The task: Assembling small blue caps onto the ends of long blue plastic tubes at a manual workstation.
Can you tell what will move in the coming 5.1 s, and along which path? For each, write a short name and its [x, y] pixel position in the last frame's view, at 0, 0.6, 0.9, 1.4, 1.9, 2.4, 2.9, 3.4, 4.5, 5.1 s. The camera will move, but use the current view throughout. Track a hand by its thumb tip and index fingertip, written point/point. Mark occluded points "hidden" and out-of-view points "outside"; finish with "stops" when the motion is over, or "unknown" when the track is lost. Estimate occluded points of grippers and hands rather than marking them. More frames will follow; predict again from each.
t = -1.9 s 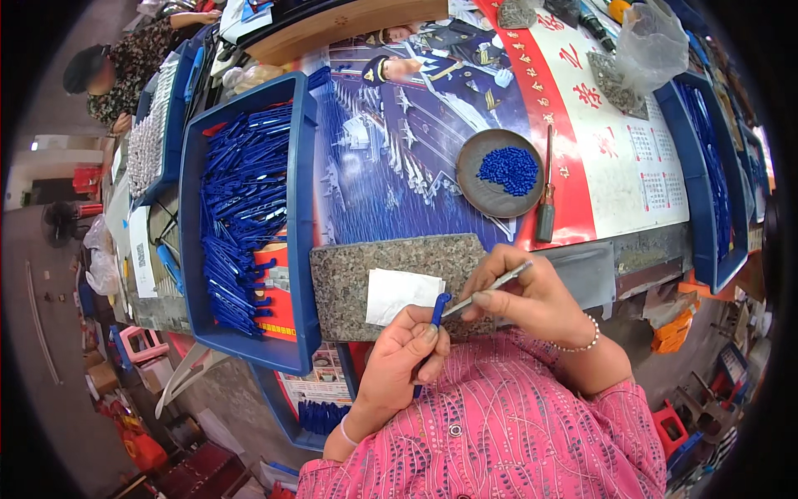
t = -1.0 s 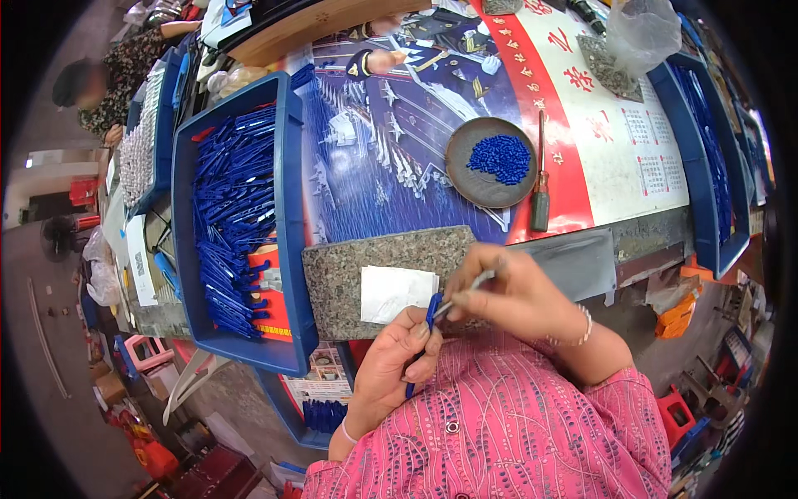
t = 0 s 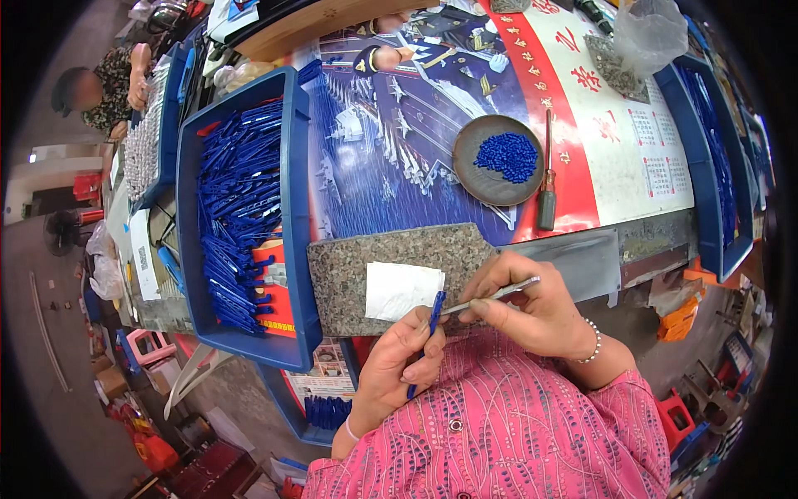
thin silver metal file: [491, 296] [485, 296] [482, 284] [480, 280] [506, 292] [487, 313] [481, 291] [485, 302] [493, 302] [511, 291]
right hand: [480, 304]/[489, 298] [476, 303]/[481, 301] [474, 295]/[478, 290] [471, 289]/[476, 283] [494, 301]/[504, 292] [474, 319]/[480, 315] [473, 302]/[477, 295] [474, 310]/[480, 303] [483, 311]/[491, 304] [507, 292]/[515, 288]

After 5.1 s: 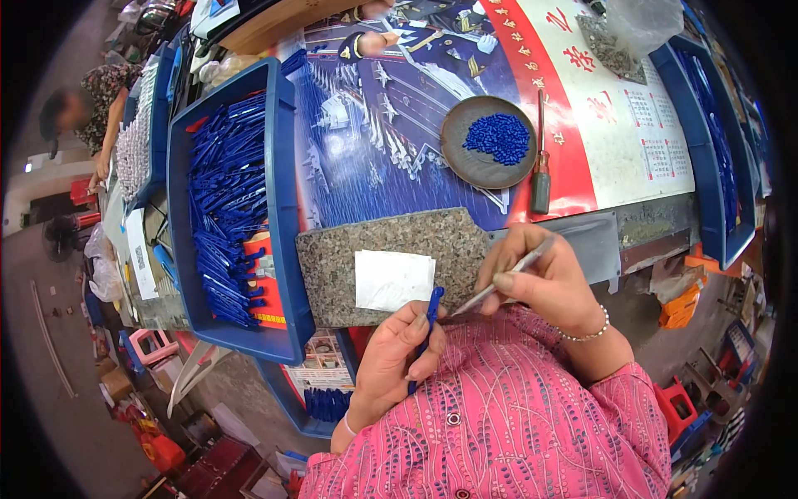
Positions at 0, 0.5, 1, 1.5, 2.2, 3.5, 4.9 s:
blue plastic tube with hooked end: [429, 328] [431, 330] [433, 334] [425, 316] [431, 316] [378, 326] [407, 324]
thin silver metal file: [503, 277] [487, 293] [512, 278] [462, 322] [458, 331] [371, 284] [605, 139]
left hand: [418, 318]/[436, 313] [422, 318]/[437, 316] [423, 322]/[443, 319] [422, 323]/[431, 310] [429, 327]/[429, 306] [378, 322]/[382, 298] [407, 333]/[410, 310]
right hand: [498, 278]/[507, 274] [477, 298]/[487, 292] [504, 284]/[508, 283] [451, 327]/[447, 312] [445, 324]/[453, 315] [395, 287]/[402, 273] [474, 290]/[466, 269]

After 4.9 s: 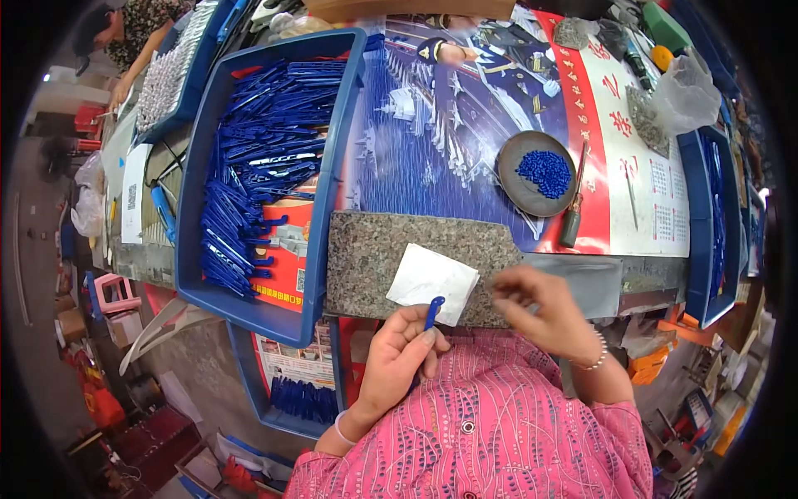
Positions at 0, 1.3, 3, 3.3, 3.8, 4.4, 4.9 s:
blue plastic tube with hooked end: [429, 324] [441, 336] [456, 310] [453, 309] [450, 305] [454, 323] [459, 312]
left hand: [429, 333]/[433, 312] [447, 328]/[457, 312] [459, 314]/[465, 287] [461, 319]/[459, 290] [451, 315]/[459, 293] [451, 317]/[467, 303] [456, 321]/[468, 302]
right hand: [504, 302]/[498, 282] [466, 294]/[459, 291] outside outside [509, 278]/[504, 261] [480, 285]/[468, 277] [477, 286]/[465, 279]

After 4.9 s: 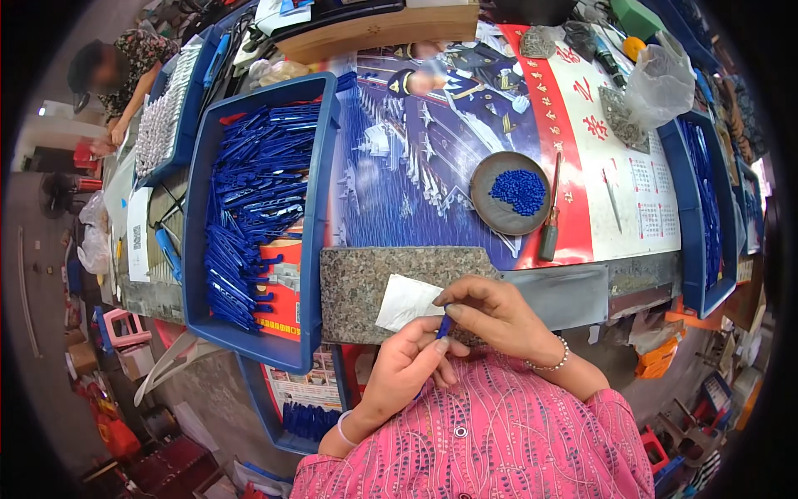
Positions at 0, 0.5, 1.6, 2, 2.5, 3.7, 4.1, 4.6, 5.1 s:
blue plastic tube with hooked end: [441, 333] [436, 337] [426, 327] [424, 346] [480, 327] [492, 304] [522, 317] [514, 327] [515, 327]
screwdriver with dark handle: [552, 210] [552, 210] [551, 211] [572, 198] [504, 255] [515, 236] [548, 256] [560, 270] [561, 276]
left hand: [439, 341]/[451, 323] [447, 346]/[445, 320] [430, 331]/[430, 315] [427, 339]/[430, 327] [485, 319]/[487, 308] [496, 317]/[506, 301] [515, 329]/[528, 325] [510, 336]/[515, 313] [502, 340]/[508, 323]
right hand: [456, 308]/[444, 302] [457, 310]/[444, 302] [558, 245]/[560, 223] [576, 215]/[585, 190] [497, 286]/[491, 275] [500, 268]/[503, 268] [541, 280]/[535, 289] [545, 299]/[543, 302] [545, 311]/[539, 307]

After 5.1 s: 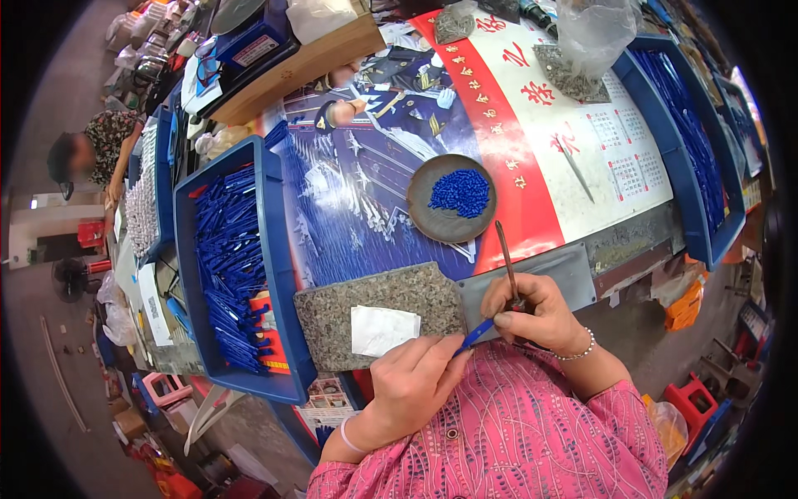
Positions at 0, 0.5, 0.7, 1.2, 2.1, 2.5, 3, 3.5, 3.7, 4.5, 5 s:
blue plastic tube with hooked end: [470, 339] [462, 341] [463, 342] [460, 342] [462, 342] [454, 342] [439, 332] [296, 166] [268, 133] [271, 145] hidden
screwdriver with dark handle: [511, 278] [502, 274] [500, 275] [497, 277] [484, 279] [480, 280] [478, 268] [498, 274] [509, 282] [513, 292] [516, 285]
left hand: [462, 353]/[459, 338] [460, 354]/[456, 339] [459, 355]/[455, 339] [456, 354]/[454, 340] [451, 352]/[458, 348] [449, 353]/[448, 341] [425, 350]/[427, 336] [255, 129]/[252, 124] [260, 131]/[257, 128] [272, 151]/[263, 138] [272, 138]/[260, 134]
right hand: [500, 318]/[495, 314] [491, 316]/[487, 308] [490, 313]/[490, 312] [484, 310]/[487, 311] [473, 305]/[477, 310] [470, 307]/[473, 311] [468, 300]/[466, 305] [482, 302]/[488, 300] [494, 304]/[498, 302] stops

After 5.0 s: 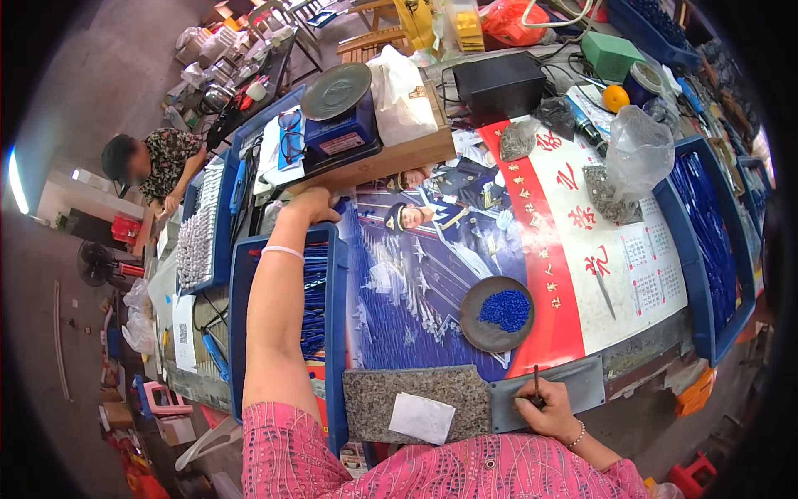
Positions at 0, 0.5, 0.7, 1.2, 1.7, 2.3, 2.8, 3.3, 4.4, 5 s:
screwdriver with dark handle: [537, 388] [542, 372] [547, 365] [532, 379] [541, 373] [508, 386] [487, 414] [482, 438] [505, 406] [494, 311]
blue plastic tube with hooked end: hidden hidden hidden hidden hidden hidden [308, 449] [440, 452] [414, 432] [413, 427]
left hand: [338, 222]/[326, 213] [273, 258]/[267, 251] [263, 414]/[260, 405] outside outside [312, 364]/[315, 358] [300, 446]/[282, 446] [425, 457]/[423, 453] [424, 448]/[421, 433] [421, 449]/[421, 437]
right hand: [519, 401]/[521, 400] [525, 388]/[524, 387] [529, 380]/[526, 378] [515, 390]/[514, 386] [520, 385]/[518, 382] [497, 400]/[500, 392] [464, 437]/[462, 425] [457, 448]/[458, 442] [502, 413]/[501, 399] [496, 325]/[494, 315]

